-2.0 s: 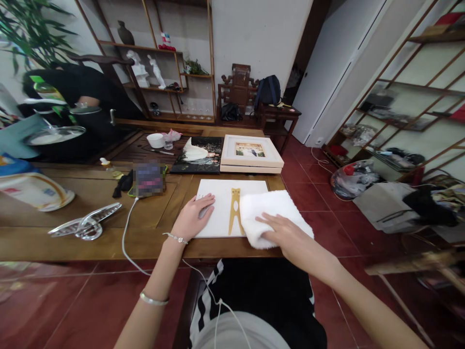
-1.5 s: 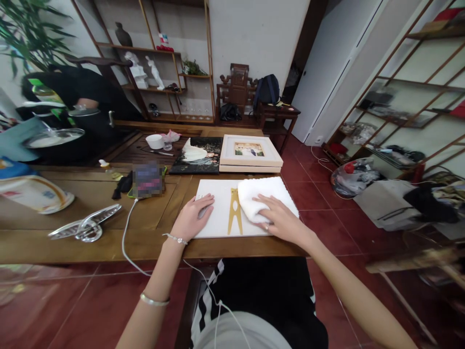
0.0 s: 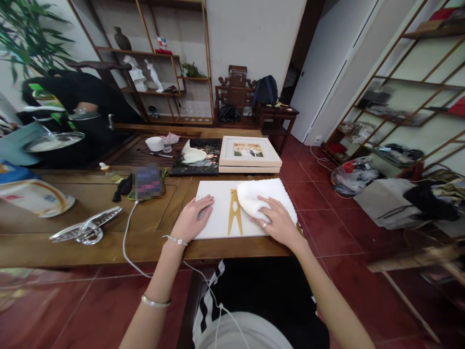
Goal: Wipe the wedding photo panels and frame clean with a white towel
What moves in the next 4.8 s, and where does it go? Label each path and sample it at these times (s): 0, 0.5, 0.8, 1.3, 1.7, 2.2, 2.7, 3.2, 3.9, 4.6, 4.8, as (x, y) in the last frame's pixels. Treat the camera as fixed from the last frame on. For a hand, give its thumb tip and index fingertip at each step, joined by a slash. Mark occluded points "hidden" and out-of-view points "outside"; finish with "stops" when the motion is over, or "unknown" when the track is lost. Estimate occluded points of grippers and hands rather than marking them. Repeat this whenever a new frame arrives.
white folded towel: (264, 201) (255, 193) (253, 216) (250, 202) (246, 202) (243, 206) (242, 211) (239, 204) (229, 230) (219, 183) (224, 182)
right hand: (254, 218)/(254, 216) (239, 200)/(238, 199) (244, 242)/(237, 240) (235, 221)/(234, 215) (231, 223)/(226, 219) (230, 228)/(226, 223) (226, 237)/(221, 234) (232, 227)/(221, 218) (251, 243)/(246, 253) (215, 194)/(204, 195) (225, 194)/(211, 196)

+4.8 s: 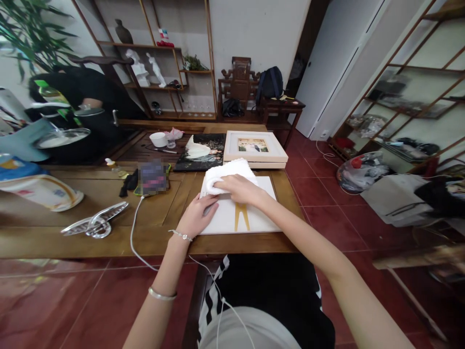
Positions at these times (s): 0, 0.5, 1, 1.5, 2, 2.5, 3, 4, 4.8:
white folded towel: (228, 178) (266, 176) (280, 210) (266, 180) (284, 224) (271, 192) (275, 204) (273, 204) (257, 192)
right hand: (230, 190)/(216, 192) (271, 188)/(253, 185) (290, 229)/(265, 233) (274, 194)/(258, 193) (303, 250)/(268, 249) (279, 210)/(259, 207) (288, 227)/(263, 223) (282, 226)/(260, 223) (259, 211)/(239, 206)

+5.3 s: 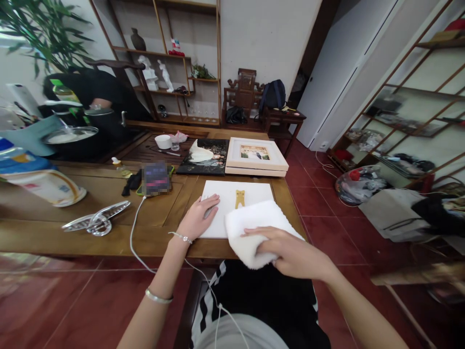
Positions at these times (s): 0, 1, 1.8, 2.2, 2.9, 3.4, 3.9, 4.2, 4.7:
white folded towel: (260, 231) (252, 214) (247, 229) (247, 196) (238, 227) (236, 184) (249, 184) (266, 184) (283, 229)
right hand: (281, 258)/(252, 261) (262, 242)/(236, 237) (245, 254)/(230, 257) (245, 214)/(227, 204) (261, 242)/(244, 248) (240, 194)/(223, 191) (252, 194)/(233, 190) (276, 196)/(255, 188) (304, 253)/(271, 252)

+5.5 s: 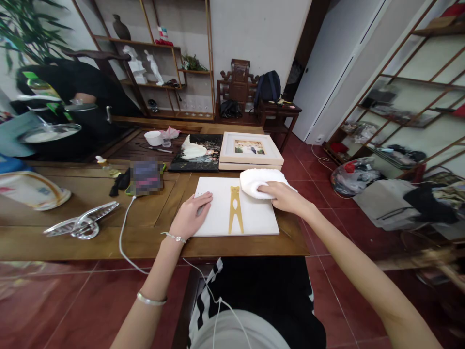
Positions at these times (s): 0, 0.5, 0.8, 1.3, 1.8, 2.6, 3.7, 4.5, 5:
white folded towel: (264, 183) (284, 242) (267, 206) (260, 190) (266, 218) (251, 224) (241, 224) (225, 203) (252, 200)
right hand: (277, 197)/(256, 193) (313, 268)/(274, 266) (289, 224)/(262, 214) (266, 207)/(244, 203) (283, 243)/(255, 238) (254, 250)/(236, 254) (245, 252)/(224, 251) (211, 228)/(206, 228) (254, 194)/(249, 197)

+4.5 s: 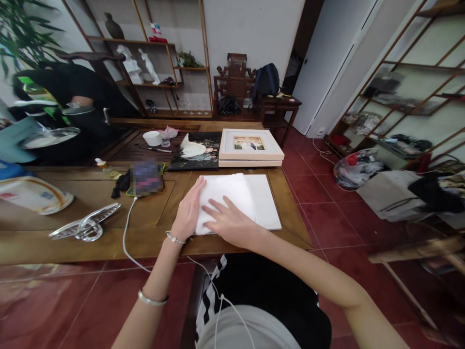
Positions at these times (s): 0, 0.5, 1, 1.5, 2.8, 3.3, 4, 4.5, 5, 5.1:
white folded towel: (226, 201) (252, 197) (221, 178) (248, 174) (265, 184) (268, 205) (251, 197) (249, 203) (247, 198) (247, 206)
left hand: (198, 195)/(207, 181) (213, 202)/(218, 196) (213, 205)/(216, 199) (215, 205)/(218, 201) (214, 205)/(218, 202) (215, 205)/(219, 202) (215, 205)/(219, 201) (215, 205)/(218, 201) (214, 205)/(216, 193) (213, 204)/(216, 192)
right hand: (213, 226)/(208, 227) (254, 191)/(250, 194) (217, 190)/(202, 192) (254, 184)/(235, 182) (277, 198)/(256, 194) (293, 225)/(266, 215) (258, 217)/(235, 212) (259, 222)/(232, 217) (242, 218)/(227, 213) (243, 230)/(227, 227)

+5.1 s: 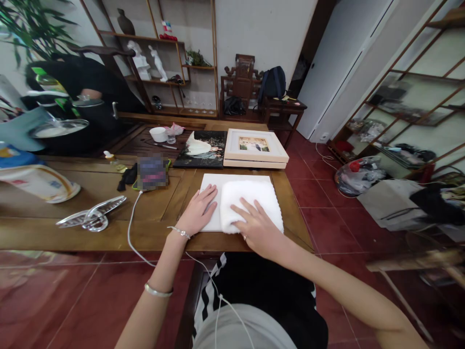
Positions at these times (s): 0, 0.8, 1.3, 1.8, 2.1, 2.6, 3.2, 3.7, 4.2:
white folded towel: (251, 206) (243, 185) (246, 220) (235, 189) (234, 220) (258, 156) (234, 177) (268, 193) (268, 194)
left hand: (217, 202)/(221, 190) (213, 200)/(219, 189) (212, 200)/(218, 190) (211, 196)/(214, 178) (208, 195)/(212, 178) (218, 203)/(221, 189) stops
right hand: (246, 230)/(230, 225) (231, 203)/(223, 197) (242, 247)/(226, 245) (226, 210)/(216, 207) (239, 246)/(225, 250) (267, 178)/(264, 170) (241, 190)/(223, 188) (277, 210)/(258, 209) (263, 214)/(256, 209)

